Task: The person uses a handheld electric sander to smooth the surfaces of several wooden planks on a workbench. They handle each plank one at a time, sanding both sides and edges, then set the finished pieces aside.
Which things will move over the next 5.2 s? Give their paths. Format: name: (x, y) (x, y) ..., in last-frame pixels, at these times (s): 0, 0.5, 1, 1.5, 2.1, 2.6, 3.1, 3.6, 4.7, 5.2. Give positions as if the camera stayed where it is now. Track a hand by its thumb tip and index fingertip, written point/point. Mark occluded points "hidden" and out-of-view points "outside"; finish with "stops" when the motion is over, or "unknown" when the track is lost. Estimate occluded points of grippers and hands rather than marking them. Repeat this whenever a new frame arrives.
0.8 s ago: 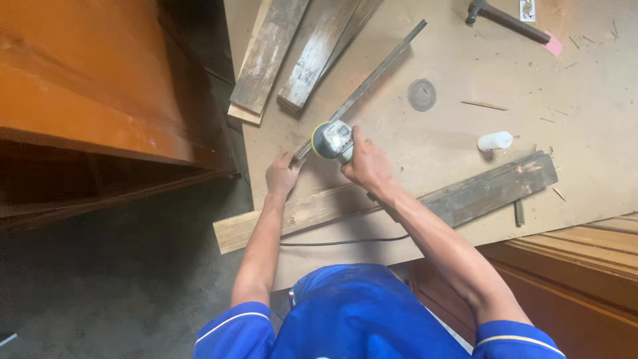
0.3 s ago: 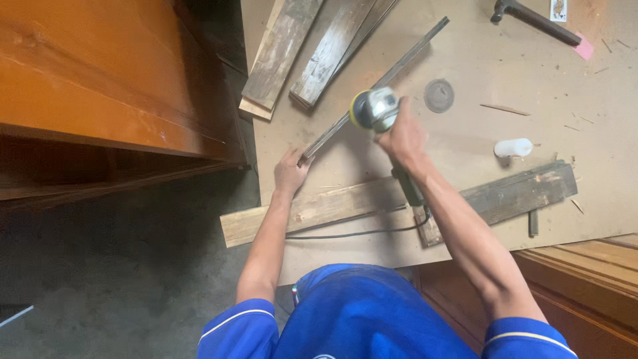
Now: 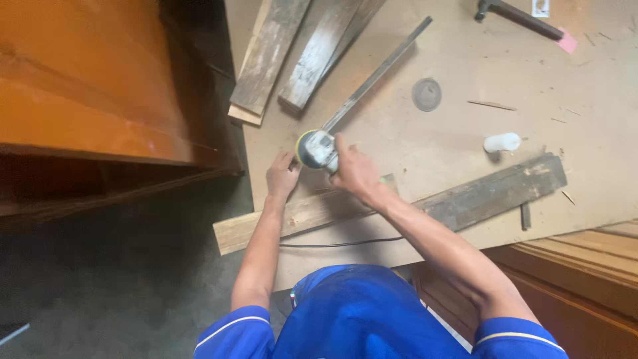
green electric sander with yellow disc: (341, 168) (376, 134) (416, 98) (442, 65) (407, 103) (435, 71) (439, 62) (396, 144) (407, 216) (412, 225)
dark weathered wooden plank: (366, 88) (366, 88) (368, 85) (368, 81) (364, 88) (365, 87) (363, 89) (363, 97) (367, 122) (367, 122)
pale wooden plank: (307, 212) (307, 212) (307, 212) (307, 212) (307, 212) (307, 212) (307, 212) (307, 212) (312, 214) (333, 195)
left hand: (299, 162)/(298, 155) (295, 162)/(298, 156) (293, 164)/(295, 157) (297, 161)/(294, 159) (296, 160)/(294, 160) (294, 162)/(294, 161) (294, 165)/(295, 157) (302, 163)/(296, 156) (272, 252)/(261, 213) (282, 219)/(273, 208)
right hand: (332, 178)/(337, 136) (370, 135)/(379, 99) (401, 96)/(427, 58) (427, 54)/(471, 19) (392, 98)/(411, 63) (419, 62)/(451, 24) (428, 52)/(463, 17) (371, 127)/(402, 103) (413, 195)/(410, 195) (420, 207)/(414, 207)

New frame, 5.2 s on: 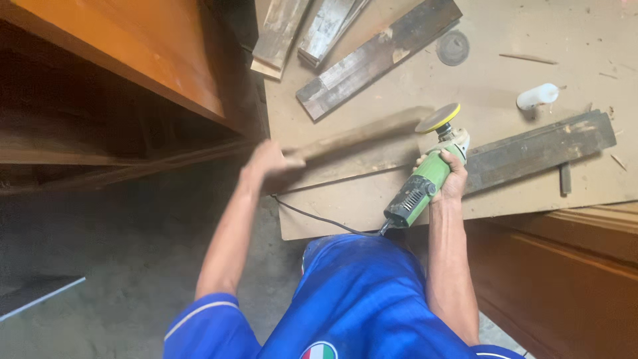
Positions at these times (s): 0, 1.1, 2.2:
green electric sander with yellow disc: (430, 172) (428, 175) (375, 88)
pale wooden plank: (349, 143) (339, 94) (373, 55)
left hand: (298, 163)/(291, 157) (252, 122)/(261, 125) (320, 123)/(305, 92)
right hand: (438, 152)/(432, 153) (431, 155)/(427, 156) (366, 79)/(380, 50)

